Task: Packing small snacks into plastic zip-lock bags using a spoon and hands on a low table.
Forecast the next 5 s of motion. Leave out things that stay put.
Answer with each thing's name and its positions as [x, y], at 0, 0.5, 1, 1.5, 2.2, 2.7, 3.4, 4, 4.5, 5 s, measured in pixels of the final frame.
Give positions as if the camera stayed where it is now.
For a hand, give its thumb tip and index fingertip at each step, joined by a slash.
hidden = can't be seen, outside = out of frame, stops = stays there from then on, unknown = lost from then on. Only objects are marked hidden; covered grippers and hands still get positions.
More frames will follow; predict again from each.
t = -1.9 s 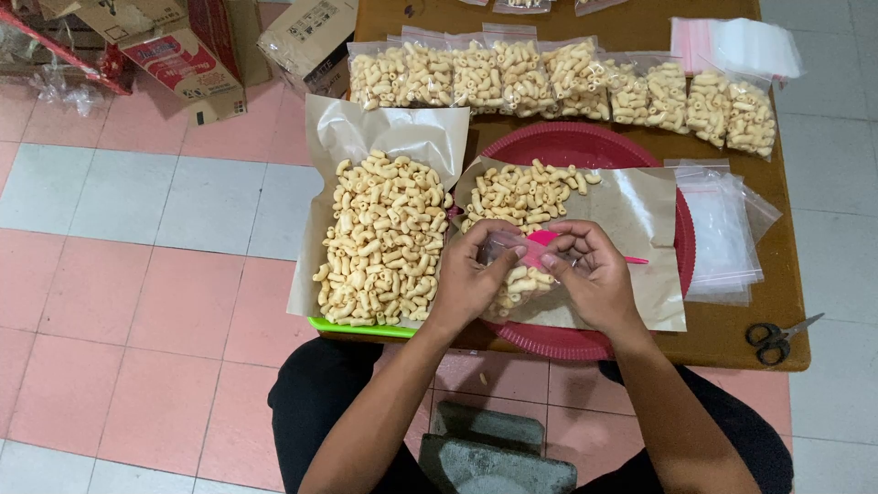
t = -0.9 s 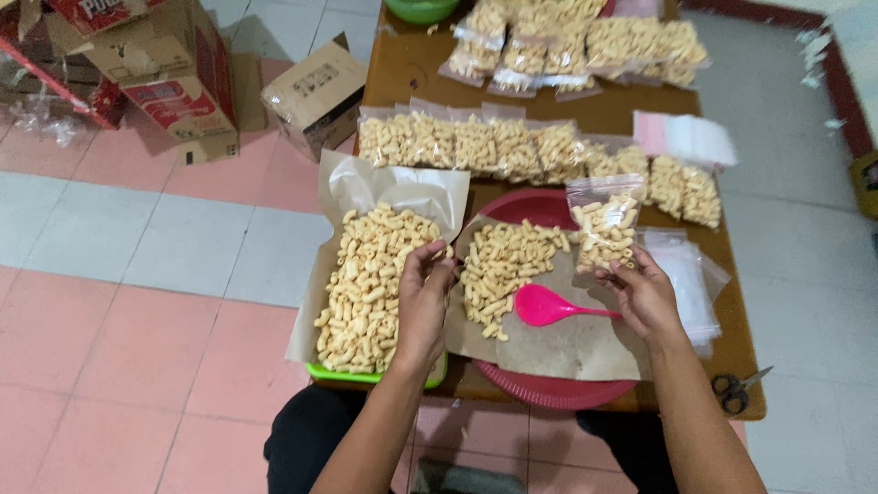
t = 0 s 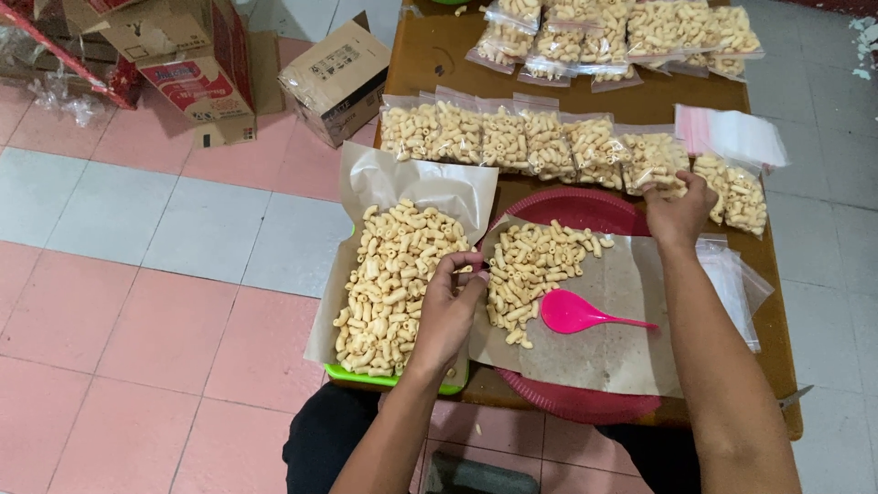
clear zip-lock bag: hidden hidden hidden hidden hidden [717, 309] [746, 308] [652, 354] outside outside
left hand: [487, 283]/[484, 262] [489, 282]/[487, 263] [494, 281]/[493, 265] [492, 289]/[489, 273] [494, 289]/[494, 272] [501, 295]/[502, 279] [513, 297]/[509, 279] [570, 332]/[569, 316] [557, 328]/[557, 327] [559, 335]/[555, 326]
right hand: [646, 189]/[679, 177] [659, 177]/[664, 167] [604, 177]/[601, 152] [601, 173]/[614, 142] [673, 234]/[713, 206] [706, 340]/[724, 328] [776, 320]/[771, 314] [677, 312]/[650, 308] [564, 359]/[556, 335] [692, 344]/[691, 334]

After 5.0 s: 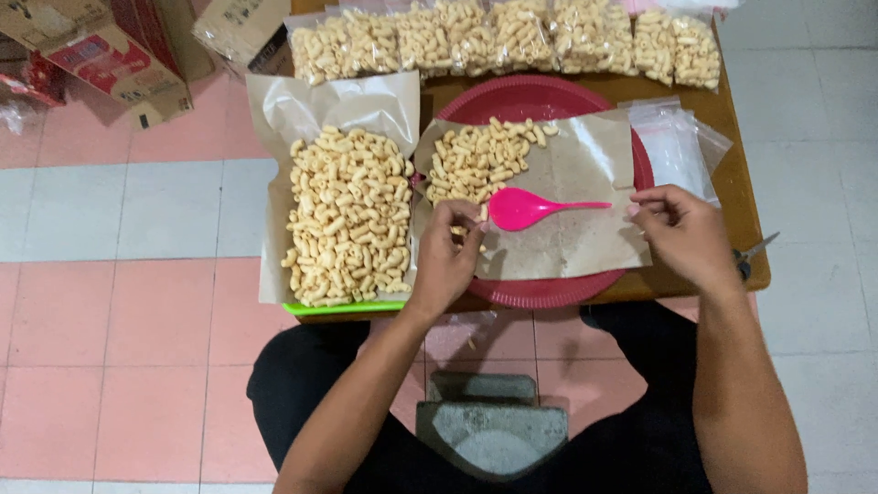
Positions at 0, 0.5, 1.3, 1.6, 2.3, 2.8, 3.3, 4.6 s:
clear zip-lock bag: [460, 333] [460, 333] [477, 298] [465, 297] [555, 302] [543, 241] [575, 227] [541, 219]
left hand: [483, 224]/[477, 215] [518, 256]/[508, 255] [439, 203]/[426, 164] [440, 210]/[433, 180] [498, 257]/[507, 242] [478, 219]/[479, 211] [514, 284]/[538, 250] [489, 232]/[487, 208]
right hand: [631, 209]/[630, 199] [652, 243]/[641, 240] [463, 325]/[458, 318] [467, 326]/[467, 327] [562, 255]/[564, 226] [564, 242]/[568, 209] [586, 233]/[594, 206] [550, 234]/[557, 200]

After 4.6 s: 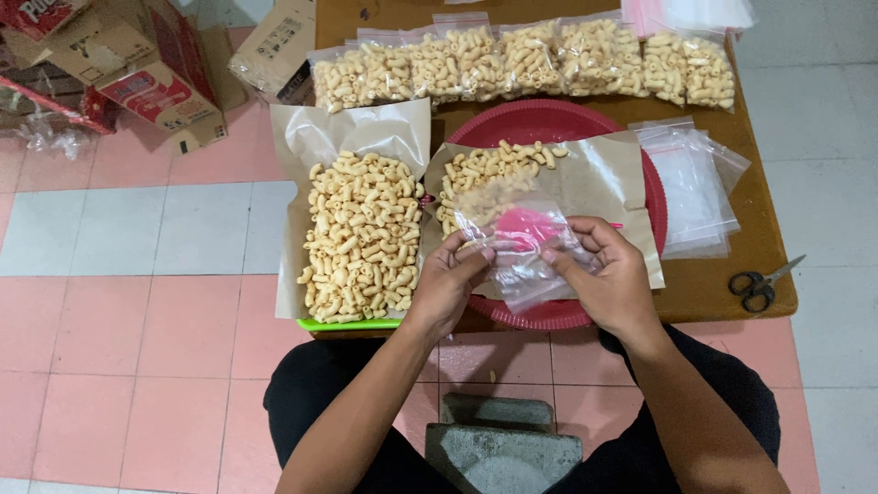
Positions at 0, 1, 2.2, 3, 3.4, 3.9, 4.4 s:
clear zip-lock bag: [517, 244] [522, 248] [505, 293] [516, 280] [489, 220] [536, 248] [522, 227]
left hand: [492, 253]/[491, 230] [515, 261]/[508, 253] [489, 274]/[488, 264] [494, 268]/[498, 262] [487, 263]/[489, 261] [478, 231]/[441, 206] [446, 215]/[452, 210]
right hand: [551, 257]/[558, 223] [515, 258]/[522, 235] [523, 280]/[534, 291] [524, 273]/[534, 278] [534, 255]/[536, 225] [585, 233]/[572, 224] [582, 210]/[565, 202]

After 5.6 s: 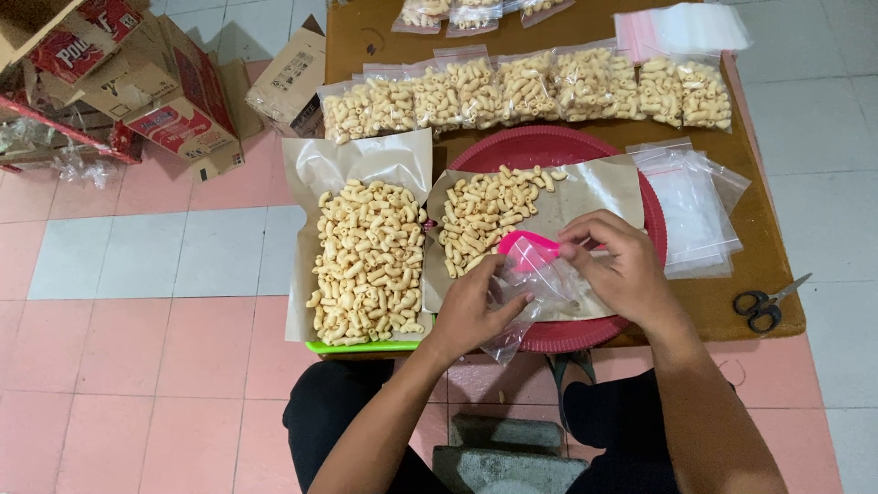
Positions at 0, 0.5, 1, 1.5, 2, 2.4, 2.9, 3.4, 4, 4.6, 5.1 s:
clear zip-lock bag: [524, 295] [537, 278] [529, 279] [522, 296] [516, 301] [508, 307] [502, 314] [500, 311] [513, 301] [474, 268] [466, 270]
left hand: [528, 301]/[510, 264] [522, 310]/[496, 241] [497, 308]/[497, 247] [524, 285]/[506, 250] [521, 285]/[507, 267] [507, 272]/[497, 267] [534, 310]/[511, 259] [513, 271]/[515, 247] [500, 265]/[511, 240] [463, 229]/[473, 219] [452, 232]/[460, 220]
right hand: [558, 246]/[558, 243] [572, 243]/[577, 250] [572, 252]/[573, 263] [549, 251]/[533, 281] [538, 296]/[520, 281] [539, 288]/[541, 280] [531, 273]/[539, 278] [528, 276]/[539, 278] [539, 275]/[535, 244] [596, 259]/[593, 241] [580, 247]/[574, 247]

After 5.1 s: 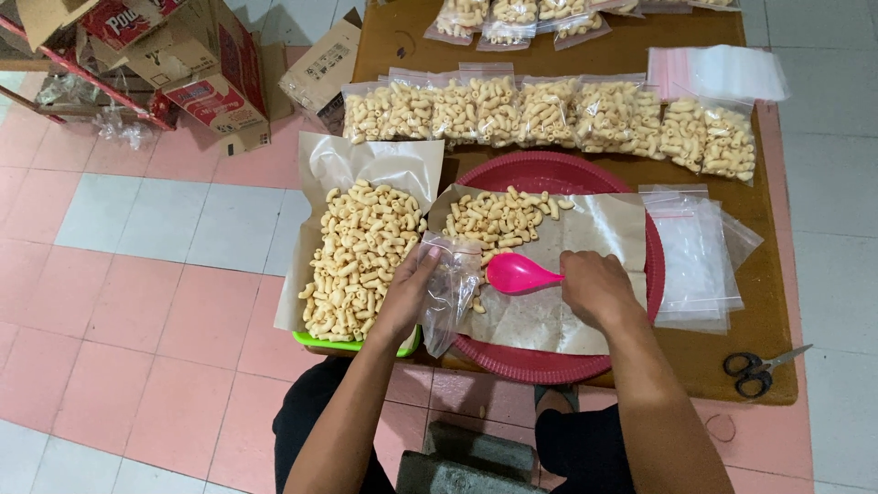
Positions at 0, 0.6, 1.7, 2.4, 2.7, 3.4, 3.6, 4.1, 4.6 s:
clear zip-lock bag: [447, 291] [441, 298] [447, 258] [475, 268] [477, 262] [423, 221] [430, 229] [465, 261] [487, 249]
pink plastic spoon: [527, 276] [610, 226] [530, 247] [521, 241] [543, 216] [557, 284] [511, 274] [572, 222] [570, 187]
left hand: [437, 252]/[449, 241] [430, 258]/[444, 246] [466, 235]/[460, 217] [506, 256]/[489, 213] [510, 250]/[494, 211] [406, 177]/[411, 172] [422, 186]/[418, 175] [501, 247]/[473, 214] [520, 242]/[499, 207]
right hand: [572, 281]/[567, 280] [642, 250]/[640, 244] [568, 262]/[559, 262] [548, 251]/[541, 243] [587, 240]/[580, 225] [588, 284]/[591, 292] [538, 267]/[539, 280] [606, 237]/[604, 231] [601, 209]/[606, 202]

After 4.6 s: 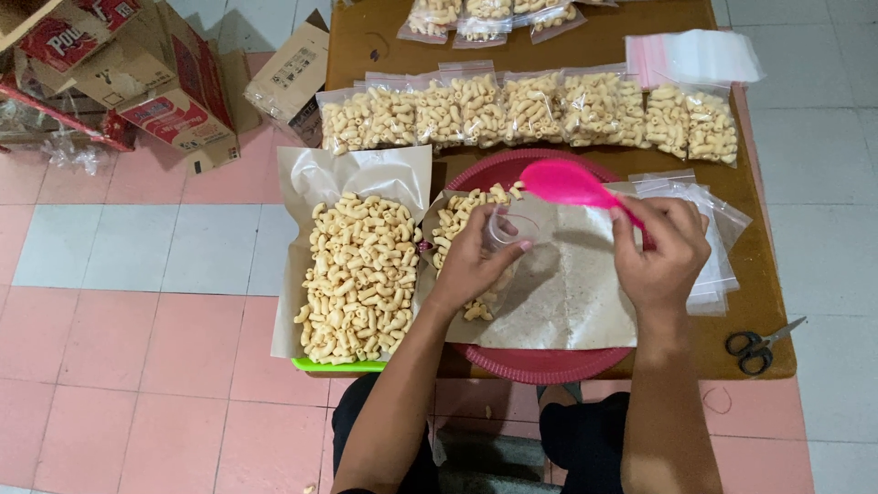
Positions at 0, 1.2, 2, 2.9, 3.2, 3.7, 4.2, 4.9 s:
clear zip-lock bag: [499, 258] [472, 259] [504, 251] [435, 229] [437, 225] [453, 234] [496, 251] [418, 219]
pink plastic spoon: [579, 188] [546, 230] [552, 191] [515, 300] [515, 253] [515, 246] [563, 190] [579, 183]
left hand: [534, 249]/[507, 213] [495, 244]/[474, 212] [534, 251]/[504, 210] [419, 205]/[407, 175] [425, 205]/[414, 177] [456, 208]/[441, 185] [525, 248]/[496, 211] [395, 194]/[377, 175]
right hand: [614, 209]/[619, 202] [594, 236]/[579, 235] [601, 203]/[591, 188] [551, 280]/[551, 293] [554, 245]/[546, 253] [559, 242]/[551, 244] [624, 205]/[620, 195] [612, 209]/[609, 196]

